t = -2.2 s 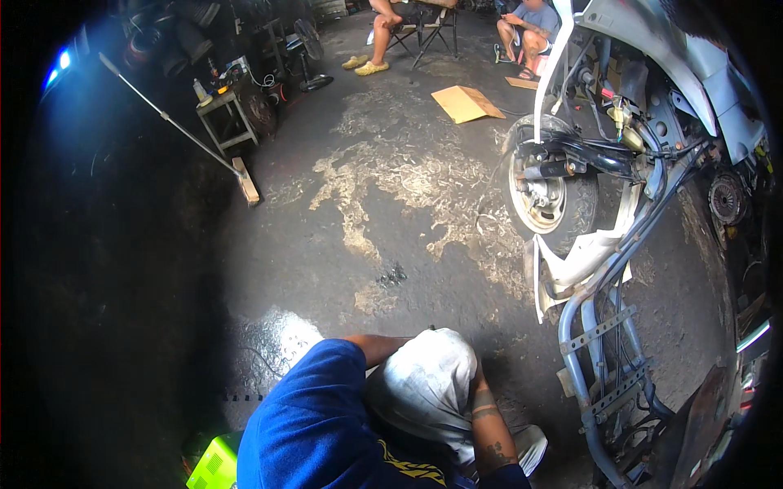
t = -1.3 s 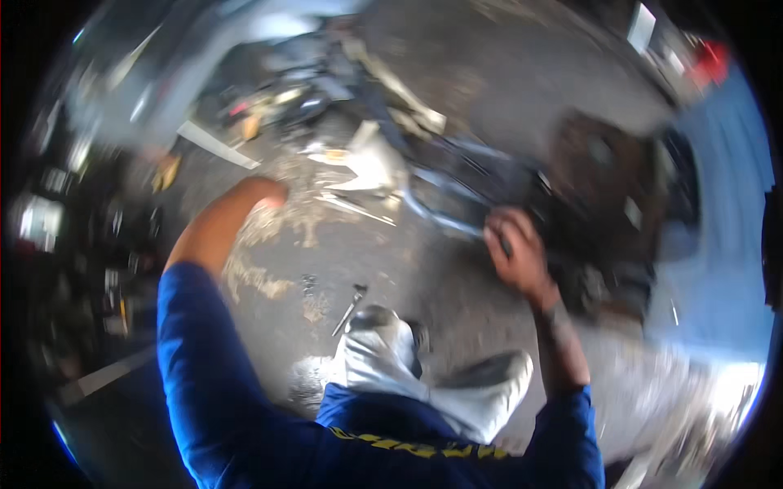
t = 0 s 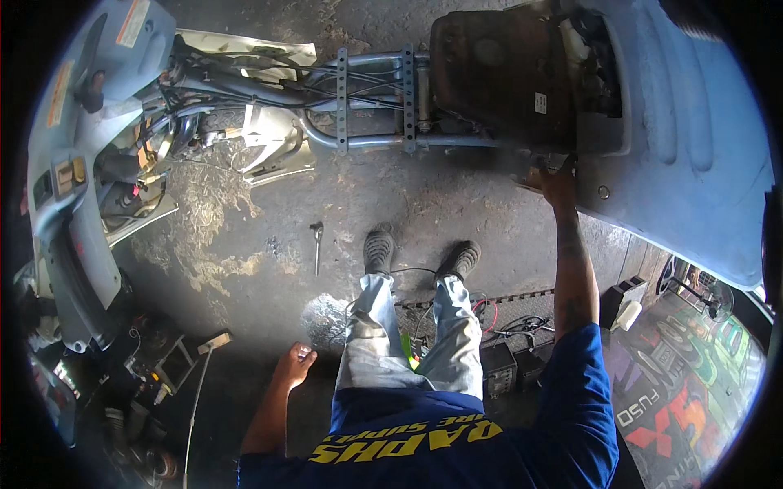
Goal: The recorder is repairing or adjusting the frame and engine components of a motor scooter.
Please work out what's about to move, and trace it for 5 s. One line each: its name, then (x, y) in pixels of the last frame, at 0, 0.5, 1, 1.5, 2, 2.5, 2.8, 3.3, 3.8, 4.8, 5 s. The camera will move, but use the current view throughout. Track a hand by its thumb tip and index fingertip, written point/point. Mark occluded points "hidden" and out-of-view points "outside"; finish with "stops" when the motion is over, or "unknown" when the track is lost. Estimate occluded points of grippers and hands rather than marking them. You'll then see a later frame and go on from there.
left hand: (312, 357)/(304, 355) (292, 384)/(289, 385) (349, 436)/(350, 435) (307, 426)/(311, 424) (278, 425)/(283, 422) (160, 445)/(164, 445) (127, 376)/(130, 376) (42, 222)/(45, 218) unknown
right hand: (540, 164)/(562, 149) (507, 253)/(510, 228) (505, 258)/(512, 253) (317, 318)/(329, 308) (236, 237)/(243, 230) (147, 262)/(148, 249) (76, 239)/(82, 226) (106, 122)/(106, 124) (109, 45)/(111, 44) unknown

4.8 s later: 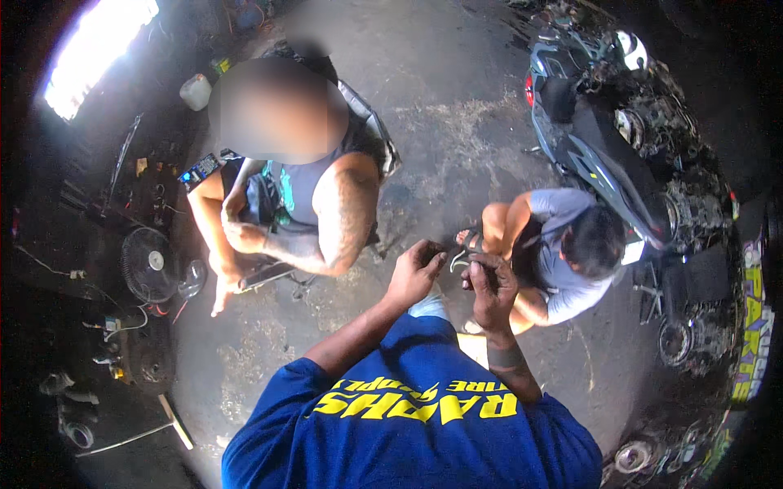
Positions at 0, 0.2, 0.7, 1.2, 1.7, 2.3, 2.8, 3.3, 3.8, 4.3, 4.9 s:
small metal socket: (437, 254) (435, 179) (430, 78) (397, 32) outside hidden hidden hidden (138, 149) (113, 163) hidden
left hand: (445, 256)/(442, 254) (467, 167)/(464, 165) (434, 76)/(432, 79) (403, 31)/(400, 35) outside (315, 75)/(317, 80) (212, 78)/(213, 84) (178, 94)/(179, 99) (139, 146)/(140, 149) (114, 162)/(113, 165) (112, 149)/(110, 152)
right hand: (475, 266)/(471, 259) (468, 163)/(463, 155) (483, 24)/(480, 22) outside outside outside (213, 9)/(211, 11) (156, 49)/(155, 51) (130, 109)/(126, 107) (132, 119)/(133, 117) (135, 121)/(133, 119)

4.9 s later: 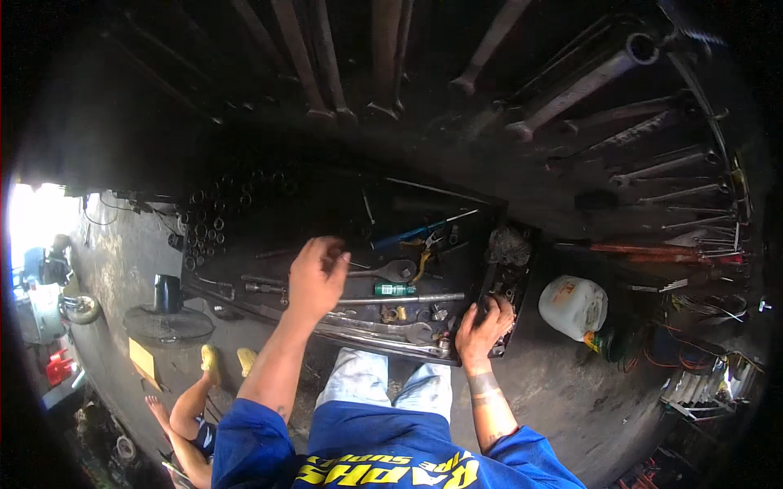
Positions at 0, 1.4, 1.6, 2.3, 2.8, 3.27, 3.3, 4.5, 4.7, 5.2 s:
steel combination wrench: (489, 44) (488, 57) (508, 21) stops
large silver combination wrench: (585, 86) (585, 86) (585, 86) (574, 70) (553, 64) (525, 45) (525, 45) (572, 74) stops
dark corroded wrench: (618, 137) (618, 137) (618, 137) (618, 137) (618, 137) (618, 137) (618, 137) (619, 115) (625, 123) (617, 130)
left hand: (345, 255)/(339, 243) (502, 105)/(513, 80) (505, 104)/(492, 69) (580, 112)/(574, 89) (567, 121)/(556, 97) (535, 95)/(513, 87) (538, 98)/(515, 79) (608, 151)/(604, 134) (612, 169)/(616, 161) (610, 182)/(620, 162)

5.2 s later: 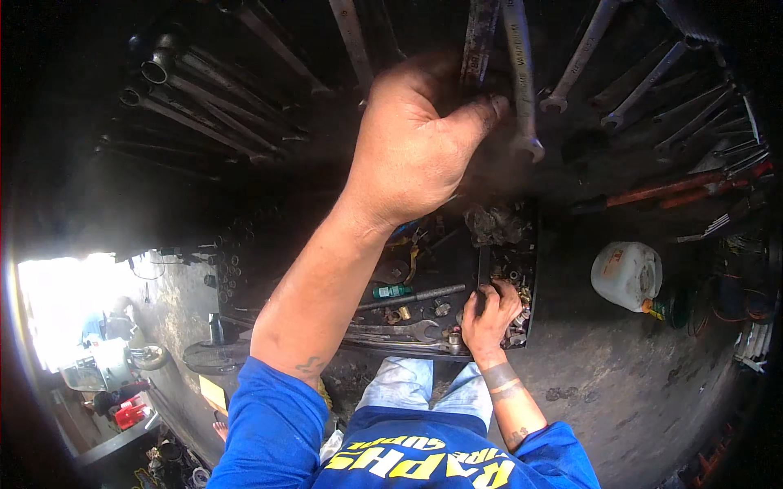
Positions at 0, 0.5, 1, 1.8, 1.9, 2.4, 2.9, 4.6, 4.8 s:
dark corroded wrench: (477, 49) (479, 24) stops
slim tarnished combination wrench: hidden hidden hidden (690, 106) (690, 106) (690, 106) (690, 106) (724, 158) (701, 129)
left hand: (499, 111)/(504, 81) (562, 124)/(537, 65) (619, 138)/(607, 75) (671, 155)/(651, 81) (672, 151)/(655, 86) (661, 139)/(648, 75) (685, 192)/(685, 136) (703, 210)/(702, 188) (684, 187)/(681, 160)
right hand: (476, 298)/(485, 287) (475, 299)/(485, 288) (472, 299)/(484, 288) (465, 301)/(477, 286) (464, 301)/(477, 286) (464, 302)/(476, 288) (462, 303)/(474, 287) (458, 301)/(467, 289) (457, 300)/(467, 290)

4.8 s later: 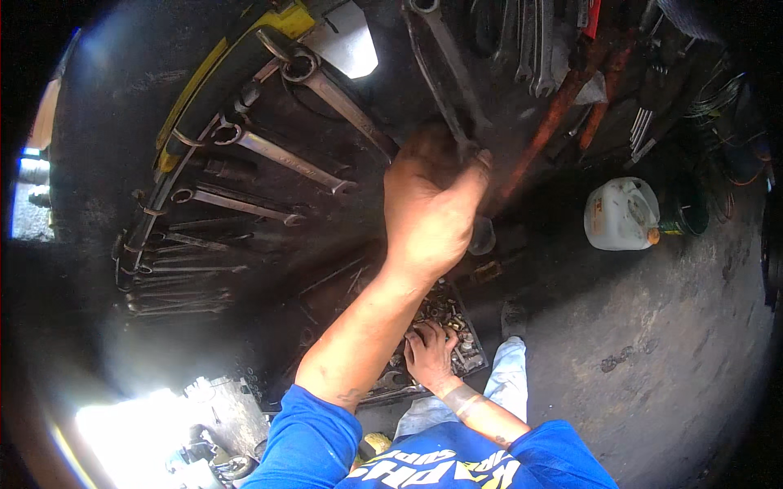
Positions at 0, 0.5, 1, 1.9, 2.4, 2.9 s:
slim tarnished combination wrench: (438, 88) (445, 49) (445, 49) hidden hidden hidden
left hand: (489, 164)/(476, 131) (548, 188)/(499, 112) (552, 82)/(522, 56) (461, 191)/(446, 168) (210, 295)/(190, 288) (270, 340)/(265, 338)
right hand: (409, 346)/(411, 336) (408, 350)/(409, 336) (405, 348)/(406, 335) (411, 345)/(416, 326) (418, 340)/(414, 330) (425, 338)/(418, 329)

